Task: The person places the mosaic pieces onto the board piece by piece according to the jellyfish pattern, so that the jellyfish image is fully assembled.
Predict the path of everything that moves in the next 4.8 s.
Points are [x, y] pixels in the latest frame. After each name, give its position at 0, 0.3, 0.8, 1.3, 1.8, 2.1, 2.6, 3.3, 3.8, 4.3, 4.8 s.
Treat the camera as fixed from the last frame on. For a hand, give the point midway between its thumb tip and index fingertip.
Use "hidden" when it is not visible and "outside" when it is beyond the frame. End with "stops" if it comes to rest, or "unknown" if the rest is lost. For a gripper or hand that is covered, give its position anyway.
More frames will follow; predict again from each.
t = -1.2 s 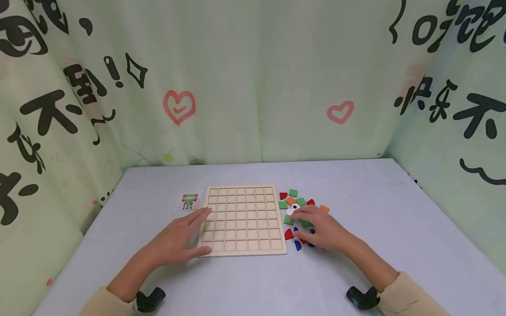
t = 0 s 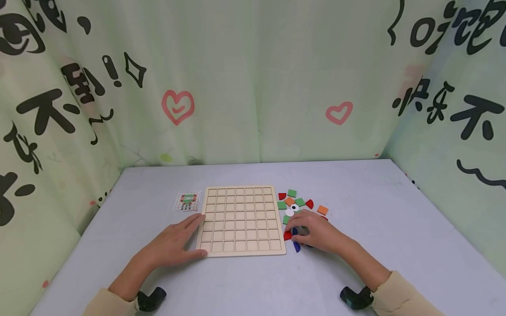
red quarter-circle tile: [288, 235] [287, 235] [287, 230] [282, 221] [276, 216] [272, 213] [266, 210] [255, 206] [248, 204] [243, 202] [237, 202]
right hand: [294, 235] [294, 234] [295, 229] [290, 220] [283, 215] [280, 212] [274, 209] [263, 205] [257, 203] [252, 202] [246, 202]

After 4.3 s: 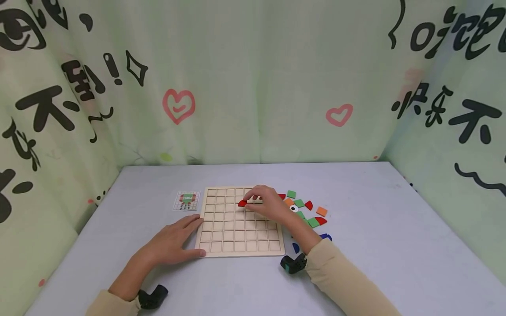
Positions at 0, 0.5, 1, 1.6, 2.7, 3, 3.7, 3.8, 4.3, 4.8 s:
red quarter-circle tile: [243, 203] [237, 203] [234, 204] [231, 204] [222, 200] stops
right hand: [251, 203] [245, 203] [243, 203] [240, 203] [232, 199] [231, 199] [231, 199] [231, 199] [236, 198] [247, 199]

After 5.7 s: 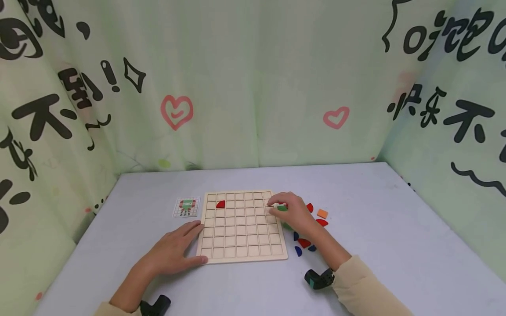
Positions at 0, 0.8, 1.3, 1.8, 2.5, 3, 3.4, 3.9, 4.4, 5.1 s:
green square tile: [285, 226] [285, 226] [285, 226] [289, 223] [277, 213] [273, 207] [267, 208] [259, 207] [251, 208] [246, 207]
right hand: [274, 207] [294, 215] [294, 222] [294, 221] [284, 213] [279, 208] [273, 207] [266, 207] [259, 207] [254, 206]

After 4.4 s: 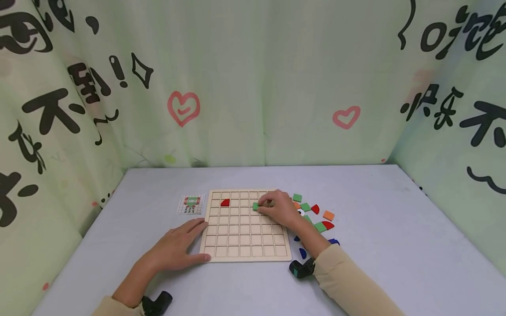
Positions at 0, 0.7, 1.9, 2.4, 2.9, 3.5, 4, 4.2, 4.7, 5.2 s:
green square tile: [256, 207] [251, 206] [239, 206] [236, 203] stops
right hand: [264, 206] [258, 206] [247, 204] [244, 203] [243, 202] [242, 202] [245, 201] [246, 201] [253, 201] [265, 200]

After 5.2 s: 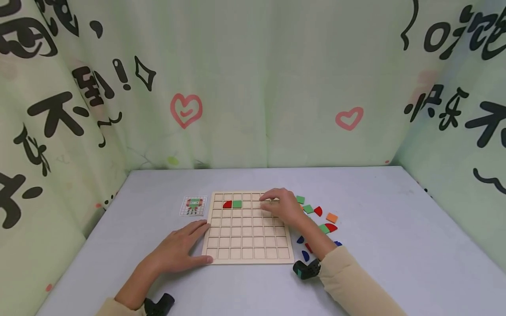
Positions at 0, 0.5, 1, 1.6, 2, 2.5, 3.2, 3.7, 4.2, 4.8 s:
green square tile: hidden hidden [322, 230] [322, 230] [322, 230] [323, 229] [319, 225] [312, 222] [295, 217] [286, 216]
right hand: [267, 202] [283, 203] [298, 208] [322, 216] [328, 224] [327, 226] [326, 222] [317, 219] [301, 216] [294, 216]

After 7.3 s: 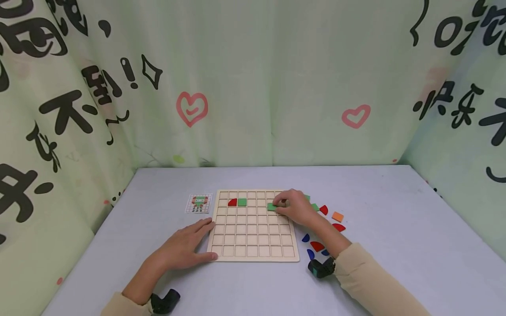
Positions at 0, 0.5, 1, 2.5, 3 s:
green square tile: [271, 207] [266, 206] [260, 206] [252, 202] [252, 202]
right hand: [280, 206] [274, 206] [268, 205] [261, 201] [268, 200]

